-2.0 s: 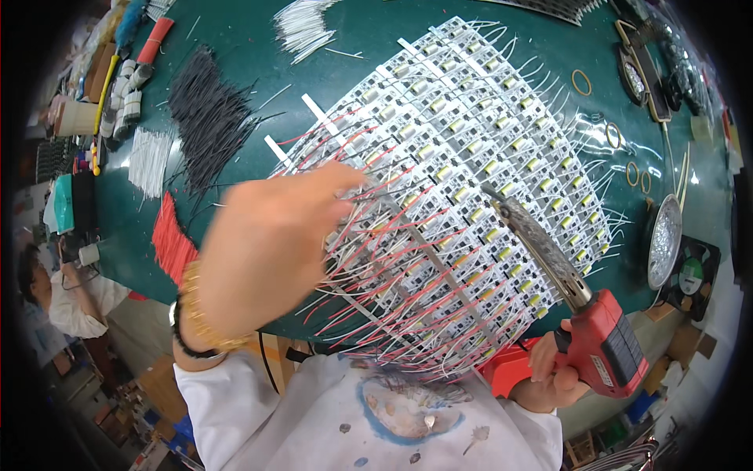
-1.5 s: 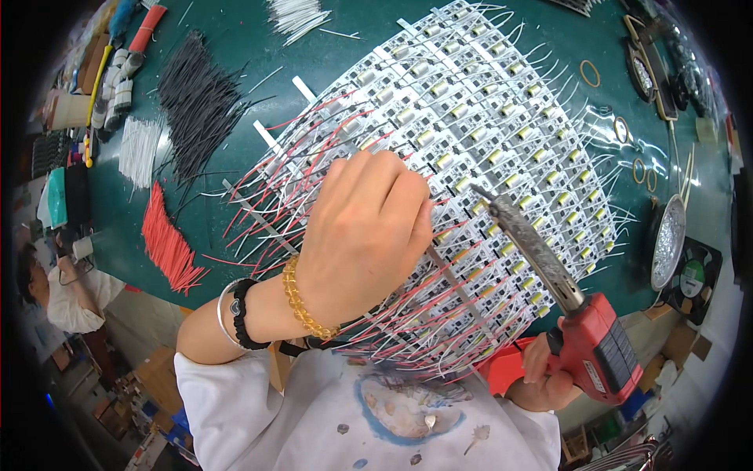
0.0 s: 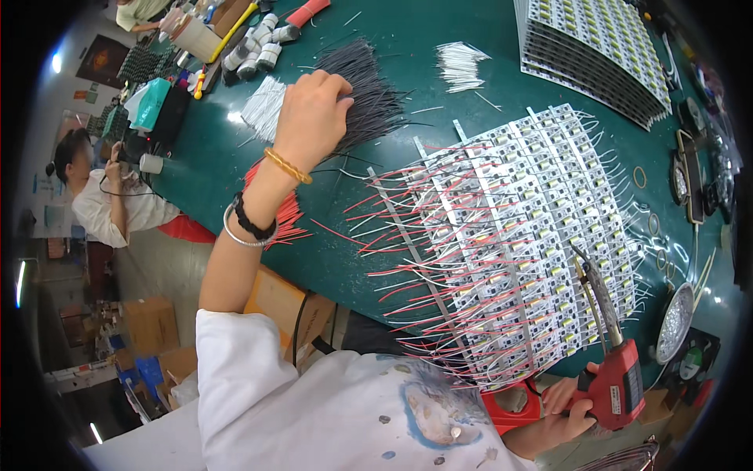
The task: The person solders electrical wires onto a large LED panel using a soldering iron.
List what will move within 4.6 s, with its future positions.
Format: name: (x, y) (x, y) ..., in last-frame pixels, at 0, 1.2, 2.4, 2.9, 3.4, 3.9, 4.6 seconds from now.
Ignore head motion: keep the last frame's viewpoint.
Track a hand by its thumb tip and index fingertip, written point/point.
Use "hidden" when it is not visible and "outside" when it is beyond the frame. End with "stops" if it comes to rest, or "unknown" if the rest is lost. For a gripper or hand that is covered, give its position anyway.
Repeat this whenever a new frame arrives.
red soldering gun: (614, 357) (605, 384) (592, 377) (602, 387) (575, 402) (571, 408) (594, 403)
bunch of black wires: (342, 100) (473, 269) (466, 265) (468, 278) (496, 291) (497, 285) (472, 296)
left hand: (348, 100)/(346, 91) (495, 264)/(484, 265) (489, 265)/(478, 263) (491, 259)/(487, 261) (512, 283)/(507, 283) (514, 279)/(509, 281) (494, 279)/(498, 274)
right hand: (582, 414)/(592, 364) (572, 429)/(578, 387) (556, 429)/(568, 372) (569, 433)/(581, 379) (532, 423)/(532, 414) (525, 421)/(540, 403) (552, 450)/(568, 396)

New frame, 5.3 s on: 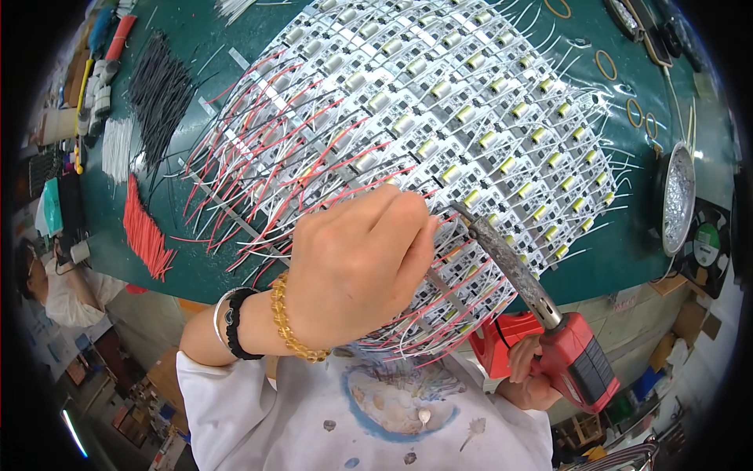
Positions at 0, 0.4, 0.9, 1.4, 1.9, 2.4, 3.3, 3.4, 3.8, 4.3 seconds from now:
red soldering gun: (564, 334) (574, 335) (581, 339) (589, 344) (571, 345) (573, 347) (589, 358) (580, 359) (572, 353) (571, 360)
left hand: (415, 221)/(412, 228) (427, 224)/(414, 225) (416, 217)/(409, 227) (403, 251)/(395, 252) (448, 238)/(437, 240) (445, 232)/(437, 235) (468, 263)/(457, 270) (467, 260)/(454, 271) (466, 256)/(455, 263) (457, 247)/(455, 256)
right hand: (525, 373)/(522, 371) (547, 393)/(540, 328) unknown

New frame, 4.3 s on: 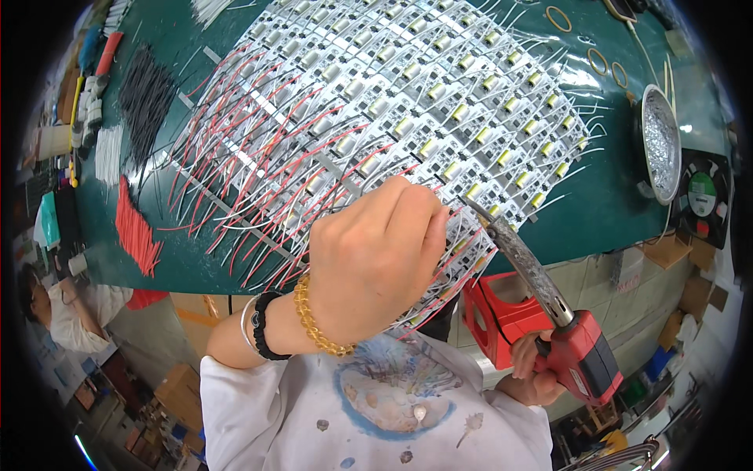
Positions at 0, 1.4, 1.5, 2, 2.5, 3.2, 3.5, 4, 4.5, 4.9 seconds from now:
red soldering gun: (573, 331) (566, 344) (571, 347) (589, 323) (583, 339) (678, 282) (667, 280) (655, 310) (586, 361) (562, 352)
left hand: (429, 210)/(425, 216) (442, 232)/(452, 233) (444, 233)/(451, 232) (456, 237)/(449, 239) (459, 235)/(460, 235) (361, 247)/(352, 237) (149, 145)/(147, 134) (143, 129)/(141, 124) (460, 253)/(470, 250) (456, 254)/(461, 248)
right hand: (553, 385)/(541, 327) (522, 376)/(524, 375) (538, 404)/(545, 342) (569, 333)/(561, 307) (555, 395)/(554, 338) (650, 291)/(660, 269) (637, 300)/(650, 272) (622, 333)/(636, 294) (554, 422)/(565, 341) (526, 386)/(523, 386)

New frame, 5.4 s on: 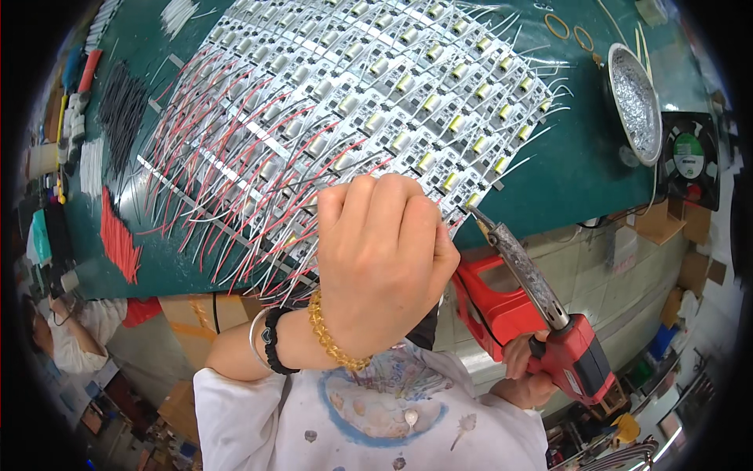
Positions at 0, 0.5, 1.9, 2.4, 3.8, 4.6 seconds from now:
red soldering gun: (567, 334) (559, 330) hidden hidden (421, 53) (463, 37)
bunch of white wires: hidden hidden (112, 145) (92, 139) (205, 93) (192, 96)
left hand: (421, 230)/(429, 226) (432, 226)/(432, 223) (116, 149)/(113, 154) (95, 146)/(94, 150) (217, 72)/(208, 84) (207, 72)/(204, 81)
right hand: (541, 410)/(539, 333) (526, 390)/(531, 334) (398, 121)/(370, 25) (647, 114)/(529, 36) (398, 149)/(437, 121) (423, 172)/(483, 92)

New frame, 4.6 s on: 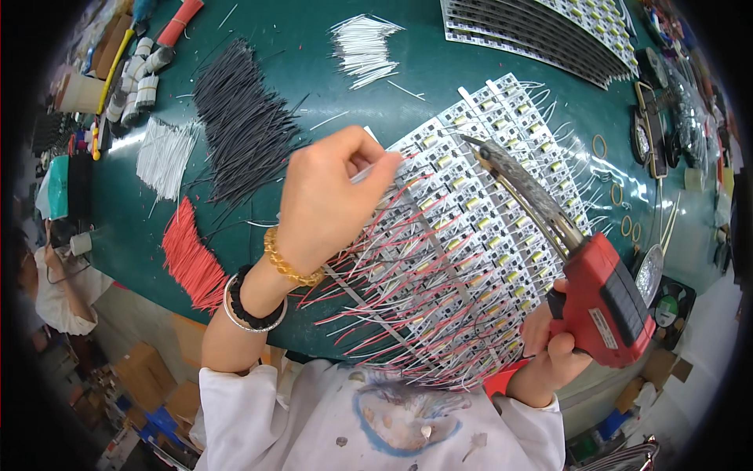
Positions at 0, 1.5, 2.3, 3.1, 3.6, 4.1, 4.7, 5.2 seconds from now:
red soldering gun: (586, 259) (561, 263) (570, 264) (567, 287) (566, 283) (578, 286) (591, 304) (568, 309)
bunch of white wires: (364, 174) hidden hidden (418, 204) (417, 205) hidden hidden hidden
left hand: (392, 160)/(380, 163) (413, 176)/(405, 180) (413, 177)/(405, 181) (429, 195)/(420, 205) (431, 196)/(419, 207) (430, 196)/(420, 204) (431, 218)/(434, 211) (441, 217)/(430, 226)
right hand: (547, 345)/(573, 281) (554, 343)/(549, 289) (557, 345)/(554, 282) (555, 365)/(546, 306) (556, 362)/(545, 310) (560, 365)/(557, 304) (567, 375)/(567, 312) (552, 380)/(548, 322)

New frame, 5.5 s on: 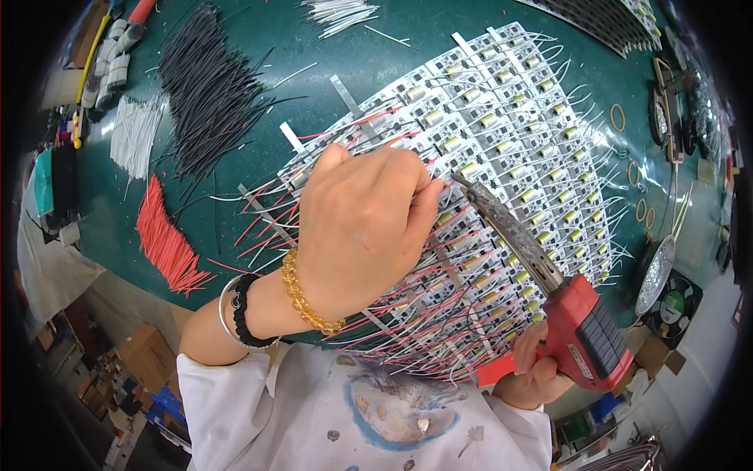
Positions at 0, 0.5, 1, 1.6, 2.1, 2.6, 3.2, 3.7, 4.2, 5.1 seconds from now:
red soldering gun: (567, 299) (586, 305) (586, 322) (566, 314) (575, 320) (566, 337) (569, 334) (565, 327) (573, 346) (559, 342)
bunch of white wires: hidden hidden hidden hidden hidden hidden (436, 243) (435, 238) (423, 235) (446, 261)
left hand: (428, 188)/(410, 198) (422, 178)/(418, 181) (436, 209)/(430, 215) (443, 208)/(437, 219) (445, 206)/(442, 209) (450, 231)/(438, 245) (450, 232)/(438, 243) (452, 229)/(440, 241) (447, 242)/(447, 234) (459, 251)/(458, 252)
right hand: (548, 340)/(555, 307) (554, 378)/(567, 312) (552, 395)/(563, 322) (547, 387)/(555, 318) (552, 390)/(556, 324) (533, 398)/(546, 339) (546, 397)/(548, 341) (544, 391)/(545, 328) (539, 405)/(549, 338) (538, 401)/(542, 341)

